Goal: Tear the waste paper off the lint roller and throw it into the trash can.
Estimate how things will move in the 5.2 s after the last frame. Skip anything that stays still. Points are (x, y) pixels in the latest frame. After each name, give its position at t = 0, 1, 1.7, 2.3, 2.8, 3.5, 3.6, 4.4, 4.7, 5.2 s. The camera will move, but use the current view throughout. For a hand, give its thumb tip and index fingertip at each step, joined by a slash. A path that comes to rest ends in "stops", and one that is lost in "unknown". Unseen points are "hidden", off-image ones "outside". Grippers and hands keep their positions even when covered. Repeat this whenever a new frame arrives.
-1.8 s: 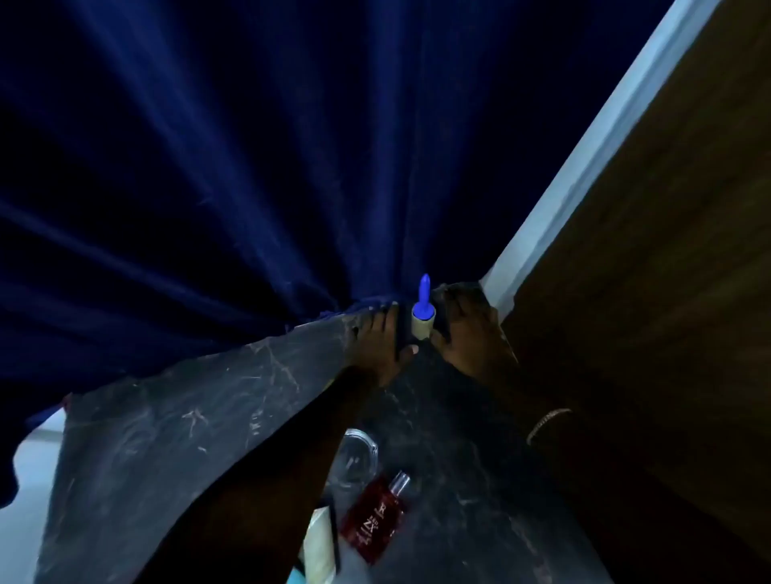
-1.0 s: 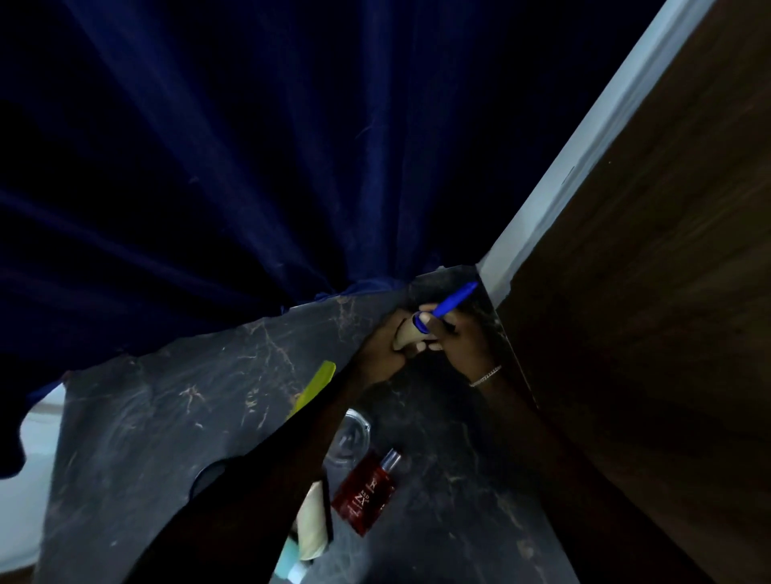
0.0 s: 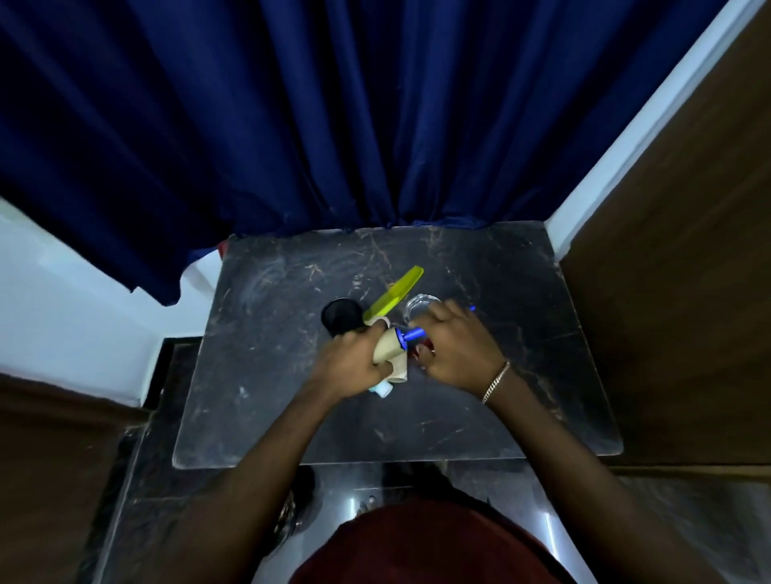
blue lint roller: (419, 334) (302, 386) (254, 411) (164, 501) (212, 510) (250, 492) (245, 494) (195, 547) (203, 534) (296, 477)
beige paper roll: (387, 346) (273, 378) (195, 458) (175, 538) (238, 559) (283, 491) stops
left hand: (388, 368)/(389, 330) (254, 427)/(242, 389) (175, 500)/(148, 510) outside (177, 573)/(175, 582) (212, 528)/(197, 532) (205, 531)/(190, 535) outside/(95, 576) outside/(84, 557) (216, 508)/(190, 450)
right hand: (425, 348)/(418, 329) (310, 387)/(313, 374) (268, 426)/(289, 412) (178, 510)/(205, 510) (229, 520)/(237, 524) (264, 502)/(267, 507) (260, 503)/(261, 509) (208, 561)/(211, 569) (216, 544)/(220, 551) (300, 490)/(306, 488)

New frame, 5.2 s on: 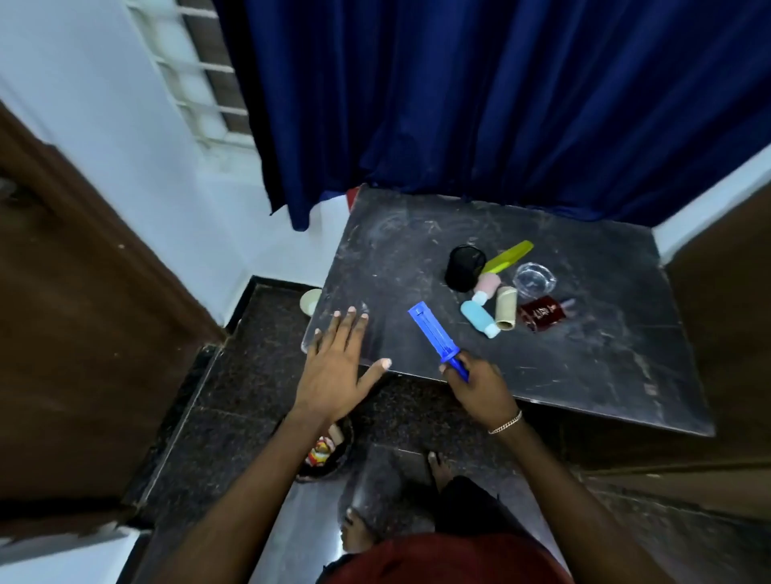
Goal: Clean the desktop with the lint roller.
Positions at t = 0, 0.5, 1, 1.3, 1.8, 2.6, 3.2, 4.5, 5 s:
blue lint roller: (448, 352) (553, 308) (583, 291) (587, 288) (589, 279) (570, 288) (559, 291) (570, 304) (609, 374)
cream paper roll: (506, 307) (506, 307) (502, 300) (499, 303) (503, 295) (492, 288) (518, 298) (540, 304) (592, 356)
left hand: (385, 357)/(360, 315) (507, 313)/(482, 276) (520, 307)/(501, 292) (518, 306)/(495, 285) (522, 301)/(505, 281) (496, 295)/(507, 265) (514, 301)/(534, 274) (528, 301)/(561, 278) (539, 330)/(527, 292)
right hand: (445, 366)/(447, 368) (550, 325)/(549, 321) (584, 303)/(584, 305) (589, 301)/(590, 303) (590, 291)/(588, 292) (585, 295)/(571, 297) (575, 296)/(578, 300) (572, 309)/(569, 312) (613, 385)/(605, 395)

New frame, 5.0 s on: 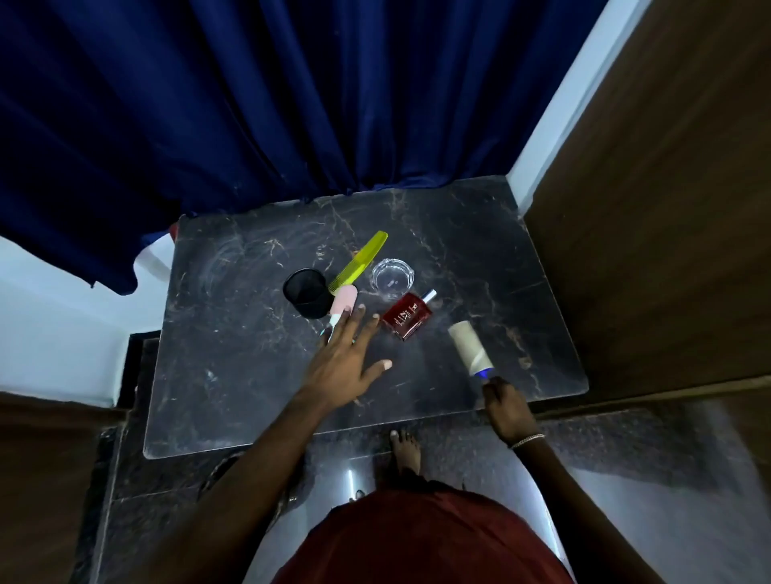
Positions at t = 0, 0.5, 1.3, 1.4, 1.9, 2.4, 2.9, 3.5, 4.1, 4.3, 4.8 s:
blue lint roller: (482, 371) (531, 376) (390, 401) (396, 400) (507, 384) (547, 392) (466, 387) (391, 415) (462, 385) (500, 381) (515, 378)
cream paper roll: (470, 347) (530, 351) (379, 376) (385, 375) (507, 357) (548, 366) (459, 360) (375, 392) (455, 358) (497, 353) (514, 352)
left hand: (388, 360)/(372, 315) (362, 394)/(345, 350) (333, 411)/(311, 364) (333, 413)/(311, 365) (351, 394)/(328, 349) (357, 386)/(335, 343) (347, 395)/(326, 351) (338, 405)/(316, 361) (340, 393)/(319, 348) stops
right hand: (486, 385)/(483, 394) (526, 391)/(534, 396) (393, 417)/(403, 424) (397, 415)/(408, 421) (500, 399)/(507, 415) (542, 407)/(547, 423) (464, 402)/(473, 413) (396, 431)/(410, 433) (459, 399)/(471, 409) (497, 394)/(504, 410) (509, 394)/(516, 410)

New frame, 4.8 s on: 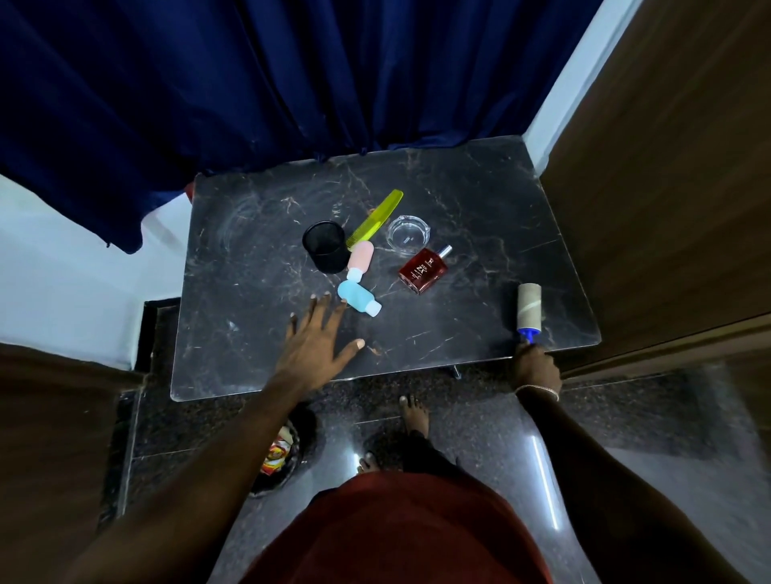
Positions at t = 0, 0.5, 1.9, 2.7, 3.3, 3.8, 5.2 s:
blue lint roller: (529, 331) (445, 337) (403, 284) (462, 165) (476, 133) stops
cream paper roll: (529, 306) (438, 311) (383, 290) (445, 185) (465, 153) stops
left hand: (360, 338)/(340, 299) (357, 340)/(336, 299) (392, 313)/(389, 283) (463, 192)/(451, 179) (472, 152)/(468, 143) (467, 147)/(463, 134) (452, 180)/(434, 146)
right hand: (523, 345)/(528, 362) (444, 352)/(457, 361) (419, 272)/(428, 277) (461, 176)/(464, 156) (474, 140)/(475, 131) (473, 135)/(475, 128) (463, 195)/(489, 152)

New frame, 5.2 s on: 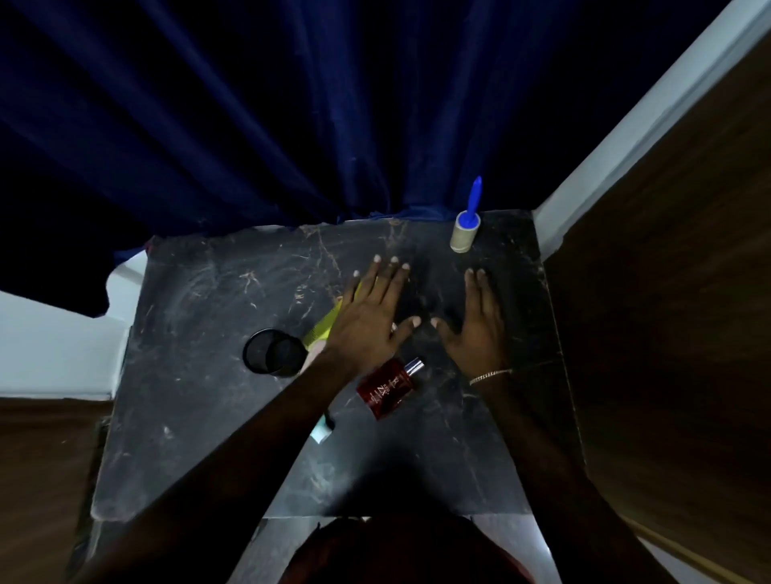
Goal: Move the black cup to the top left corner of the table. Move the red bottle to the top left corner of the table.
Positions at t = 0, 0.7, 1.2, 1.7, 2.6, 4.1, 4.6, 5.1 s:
black cup: (273, 353) (273, 353) (277, 349) (230, 323) (172, 264) (176, 258) stops
left hand: (417, 315)/(401, 264) (264, 377)/(236, 324) (260, 376)/(263, 345) (223, 352)/(213, 313) (160, 289)/(150, 257) (201, 341)/(182, 316) (318, 387)/(311, 347) (373, 388)/(367, 371)
right hand: (436, 322)/(474, 272) (313, 361)/(326, 313) (277, 375)/(294, 334) (222, 349)/(240, 311) (168, 286)/(186, 257) (225, 343)/(241, 305) (332, 390)/(357, 362) (396, 399)/(408, 389)

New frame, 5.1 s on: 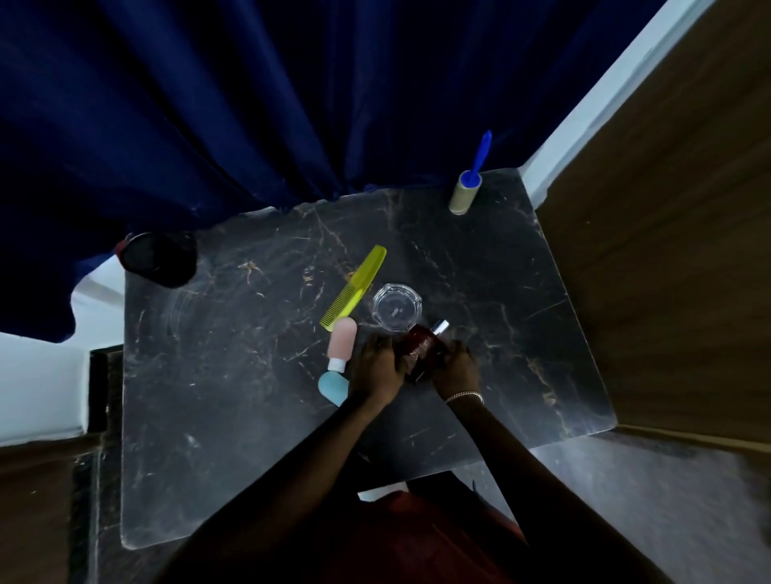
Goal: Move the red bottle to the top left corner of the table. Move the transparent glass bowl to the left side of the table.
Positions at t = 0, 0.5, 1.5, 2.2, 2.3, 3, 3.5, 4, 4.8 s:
red perfume bottle: (419, 350) (417, 353) (320, 315) (239, 254) (236, 250) (235, 244) (231, 245) stops
left hand: (406, 355)/(393, 341) (408, 357)/(404, 358) (298, 330)/(296, 326) (218, 265)/(212, 259) (217, 256)/(211, 259) (223, 259)/(223, 251) (227, 261)/(224, 251) (232, 304)/(209, 281) (371, 309)/(361, 286)
right hand: (428, 362)/(435, 351) (427, 359)/(438, 350) (320, 327)/(326, 303) (224, 270)/(229, 248) (222, 262)/(226, 244) (238, 253)/(230, 233) (235, 254)/(225, 224) (257, 285)/(269, 241) (403, 310)/(410, 286)

